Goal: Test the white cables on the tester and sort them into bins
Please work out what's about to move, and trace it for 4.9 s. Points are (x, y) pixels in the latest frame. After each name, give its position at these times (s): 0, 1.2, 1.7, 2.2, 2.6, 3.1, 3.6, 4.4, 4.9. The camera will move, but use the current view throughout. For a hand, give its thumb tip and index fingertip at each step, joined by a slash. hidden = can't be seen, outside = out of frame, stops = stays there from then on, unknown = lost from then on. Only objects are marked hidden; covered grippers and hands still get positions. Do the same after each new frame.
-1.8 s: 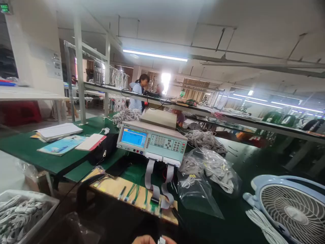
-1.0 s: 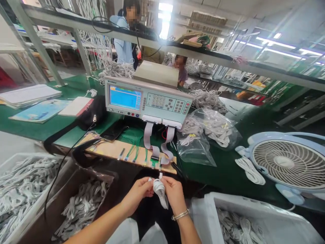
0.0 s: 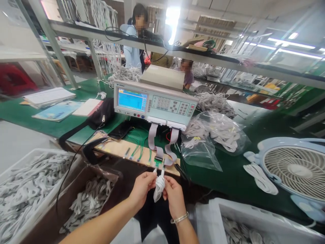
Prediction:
coiled white cable: (159, 186) (155, 196) (154, 205) (154, 214) (152, 212) (158, 194) (160, 188) (159, 186) (160, 183)
left hand: (156, 173)/(154, 180) (157, 173)/(161, 178) unknown
right hand: (163, 179)/(161, 178) (159, 176)/(157, 185) unknown

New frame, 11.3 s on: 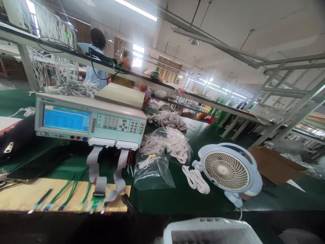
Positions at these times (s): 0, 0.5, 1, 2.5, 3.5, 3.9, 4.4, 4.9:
coiled white cable: hidden hidden outside outside (85, 238) (85, 231) (86, 231) (83, 232)

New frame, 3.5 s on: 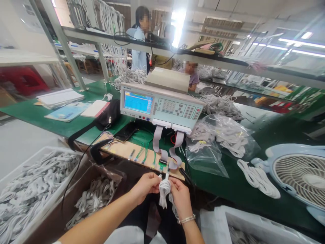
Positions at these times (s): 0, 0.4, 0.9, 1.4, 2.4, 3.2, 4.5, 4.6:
coiled white cable: (175, 209) (170, 209) hidden hidden (158, 190) (166, 206) (162, 198) (163, 199)
left hand: (162, 178)/(157, 182) (161, 176)/(161, 179) (160, 171)/(163, 176) (162, 170)/(166, 176) (157, 196)/(158, 201) (162, 187)/(162, 179) (159, 177)/(159, 182) (159, 175)/(158, 181)

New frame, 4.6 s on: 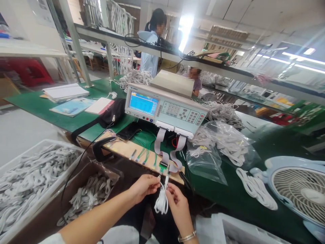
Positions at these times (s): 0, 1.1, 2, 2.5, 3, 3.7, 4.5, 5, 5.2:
coiled white cable: (162, 201) (162, 200) (145, 233) hidden hidden hidden hidden hidden hidden
coiled white cable: hidden hidden hidden hidden outside (155, 202) (159, 205) (157, 213) (157, 209)
coiled white cable: hidden hidden hidden hidden outside (169, 233) hidden hidden hidden
left hand: (160, 178)/(159, 183) (160, 170)/(163, 178) (153, 199)/(156, 194) unknown
right hand: (167, 191)/(167, 184) (169, 181)/(167, 186) (153, 209)/(152, 206) outside outside (169, 198)/(165, 198) (174, 200)/(170, 195) (167, 207)/(165, 199) (167, 205)/(167, 202)

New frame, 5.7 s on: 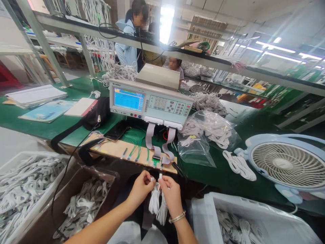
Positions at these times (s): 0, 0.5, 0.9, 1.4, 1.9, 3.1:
coiled white cable: (154, 199) (157, 195) (154, 191) (153, 188) (153, 184) hidden
coiled white cable: (162, 211) (163, 198) (169, 211) (166, 212) (162, 213) hidden
left hand: (156, 181)/(151, 180) (151, 176)/(152, 174) (156, 172)/(153, 176) (154, 171)/(151, 177) (156, 171)/(155, 174) (140, 194)/(138, 193)
right hand: (160, 178)/(159, 178) (161, 171)/(159, 173) (160, 181)/(160, 175) (161, 181)/(161, 177) (164, 179)/(162, 176) unknown

